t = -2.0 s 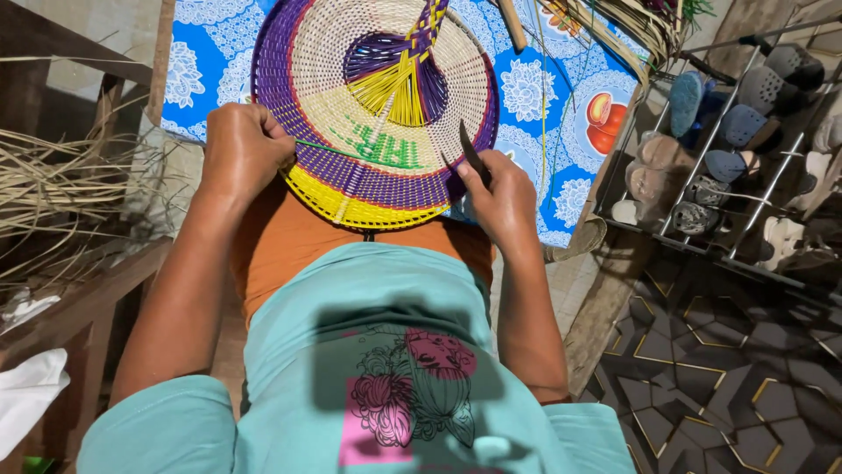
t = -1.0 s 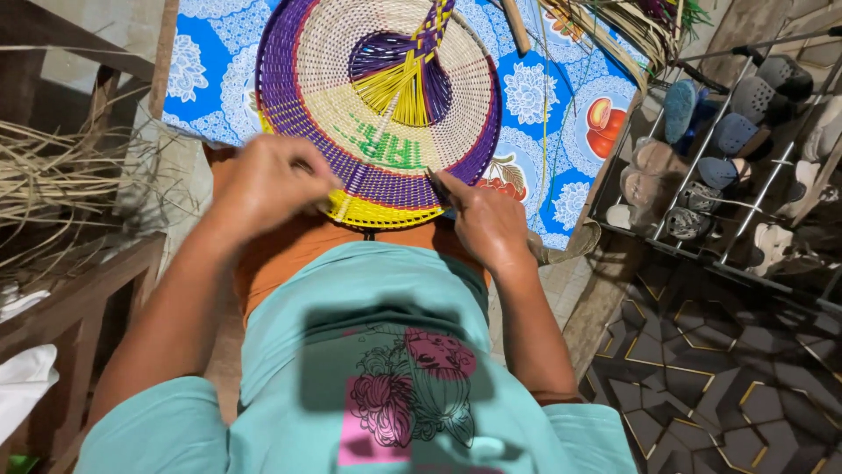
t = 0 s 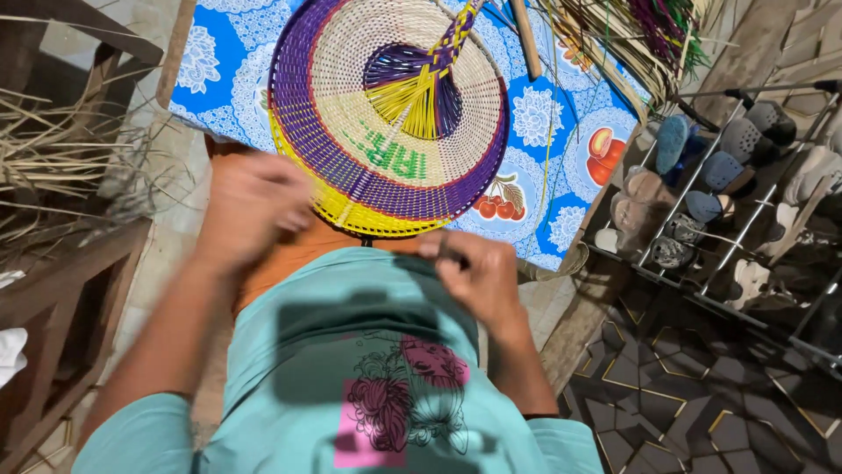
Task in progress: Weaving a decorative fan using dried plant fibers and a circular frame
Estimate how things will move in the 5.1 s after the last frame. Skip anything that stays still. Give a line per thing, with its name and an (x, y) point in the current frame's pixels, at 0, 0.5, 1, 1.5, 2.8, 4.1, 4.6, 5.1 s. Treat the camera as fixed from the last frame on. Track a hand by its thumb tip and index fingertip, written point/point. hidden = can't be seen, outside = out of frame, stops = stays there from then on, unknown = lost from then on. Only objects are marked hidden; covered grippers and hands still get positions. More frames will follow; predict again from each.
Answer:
small knife with dark blade: (450, 254) (483, 221) (497, 152) (484, 149) (498, 147) (460, 134) (463, 136) (464, 141)
thin green fiber strand: (368, 230) (437, 220) (452, 160) (447, 160) (448, 161) (396, 153) (391, 151) (350, 133)
left hand: (316, 201)/(312, 190) (420, 211)/(409, 211) (406, 153)/(410, 155) (403, 158)/(406, 161) (403, 156)/(407, 158) (358, 163)/(351, 163) (347, 152)/(341, 151) (296, 119)/(288, 124)
right hand: (426, 253)/(423, 232) (450, 218)/(465, 220) (473, 164)/(490, 180) (470, 161)/(480, 173) (473, 166)/(491, 174) (435, 157)/(458, 159) (446, 155)/(456, 155) (450, 156)/(456, 157)

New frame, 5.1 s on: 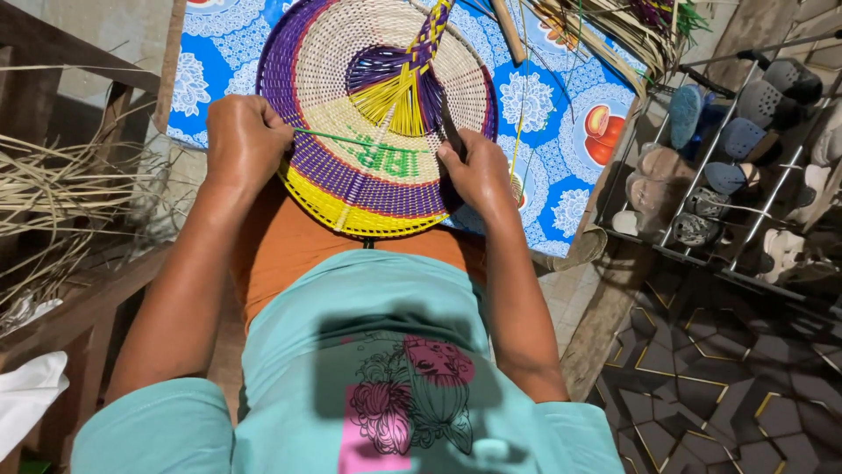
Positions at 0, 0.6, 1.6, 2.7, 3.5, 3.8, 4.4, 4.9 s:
small knife with dark blade: (453, 134) (481, 143) (435, 181) (427, 171) (452, 227) (445, 233) (508, 185) (436, 216)
thin green fiber strand: (342, 138) (346, 139) (350, 140) (419, 211) (433, 232) (431, 239) (430, 228) (444, 195)
left hand: (288, 130)/(281, 135) (277, 131)/(282, 135) (279, 132)/(277, 138) (430, 283)/(437, 279) (420, 230)/(423, 228) (423, 240)/(422, 239) (381, 257)/(376, 257) (407, 228)/(400, 225)
right hand: (440, 151)/(447, 150) (476, 153)/(466, 161) (449, 174)/(424, 157) (433, 187)/(428, 187) (439, 244)/(443, 222) (439, 245)/(439, 239) (494, 184)/(496, 186) (438, 221)/(441, 227)

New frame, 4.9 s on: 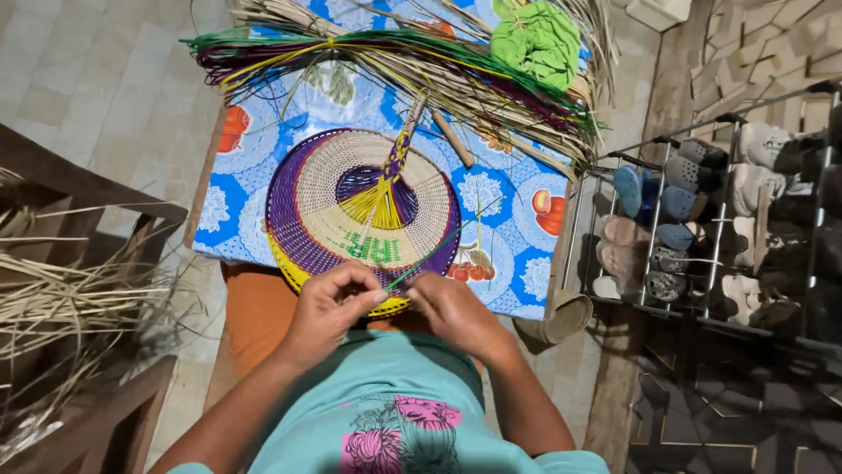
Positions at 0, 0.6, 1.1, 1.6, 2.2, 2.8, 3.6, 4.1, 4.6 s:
small knife with dark blade: (410, 287) (397, 283) (474, 268) (430, 293) (402, 294) (525, 246) (508, 264) (496, 277) hidden
thin green fiber strand: (413, 269) (414, 292) (402, 294) (401, 295) (388, 300) (383, 286) (457, 265) (422, 299) (414, 299)
left hand: (385, 296)/(379, 295) (402, 306)/(393, 304) (337, 284)/(333, 287) (394, 294)/(388, 292) (388, 298)/(380, 297) (368, 300)/(366, 300) (396, 306)/(389, 308) (389, 322)/(384, 324) (398, 304)/(395, 308)
right hand: (412, 291)/(416, 297) (399, 299)/(420, 324) (472, 272)/(481, 308) (407, 300)/(413, 279) (399, 297)/(399, 288) (509, 243)/(508, 252) (395, 307)/(385, 299) (486, 254)/(481, 250) (440, 291)/(425, 281)

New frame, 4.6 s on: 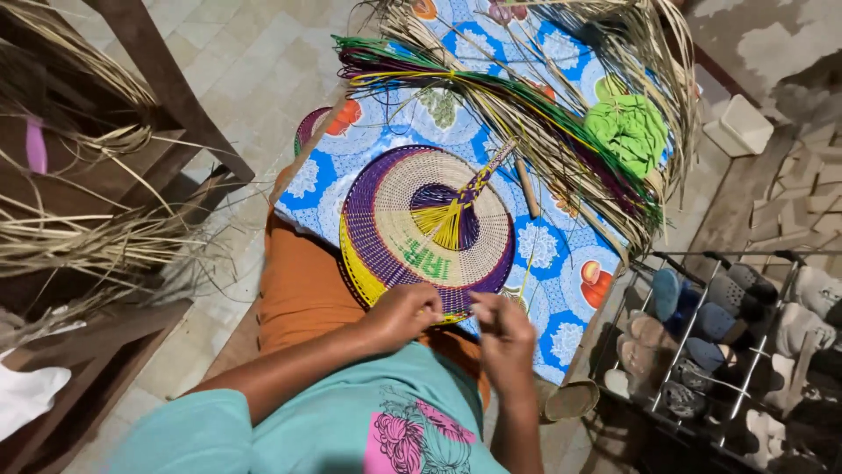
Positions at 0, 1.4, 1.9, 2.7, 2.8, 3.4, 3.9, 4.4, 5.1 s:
small knife with dark blade: hidden (462, 302) (486, 287) (520, 266) (512, 264) (496, 259) (506, 259) (503, 259) (474, 249)
thin green fiber strand: (458, 315) (444, 298) (421, 300) (476, 268) (471, 264) (467, 265) (467, 270) (465, 269) (451, 262)
left hand: (438, 315)/(435, 318) (437, 307)/(437, 306) (396, 294)/(395, 292) (430, 266)/(422, 267) (432, 263)/(430, 265) (432, 263)/(437, 265) (432, 264)/(436, 265) (430, 264)/(435, 262) (430, 264)/(425, 254)
right hand: (485, 315)/(476, 301) (436, 305)/(436, 299) (583, 307)/(584, 321) (496, 274)/(508, 283) (493, 271)/(503, 281) (488, 271)/(495, 280) (488, 275)/(500, 280) (483, 273)/(494, 282) (462, 267)/(478, 266)

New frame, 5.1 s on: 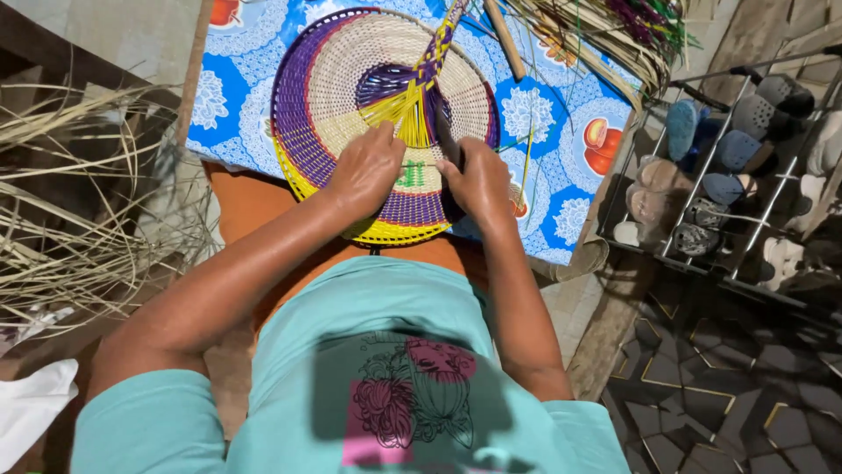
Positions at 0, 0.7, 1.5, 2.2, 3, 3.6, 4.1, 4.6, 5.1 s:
small knife with dark blade: (447, 141) (445, 139) (447, 144) (489, 151) (434, 190) (433, 190) (431, 188) (441, 208) (534, 168)
thin green fiber strand: (424, 163) (381, 164) (356, 161) (353, 158) (358, 155) (420, 212) (423, 226) (424, 222) (472, 172)
left hand: (400, 171)/(390, 161) (346, 187)/(338, 189) (316, 162)/(310, 165) (303, 160)/(302, 162) (321, 169)/(320, 171) (401, 240)/(395, 234) (424, 256)/(422, 250) (423, 241)/(423, 247) (416, 156)/(406, 162)
right hand: (437, 167)/(457, 160) (422, 170)/(454, 165) (445, 166)/(454, 166) (484, 162)/(472, 164) (447, 192)/(428, 177) (449, 192)/(429, 176) (446, 196)/(429, 191) (423, 219)/(432, 215) (500, 174)/(502, 188)

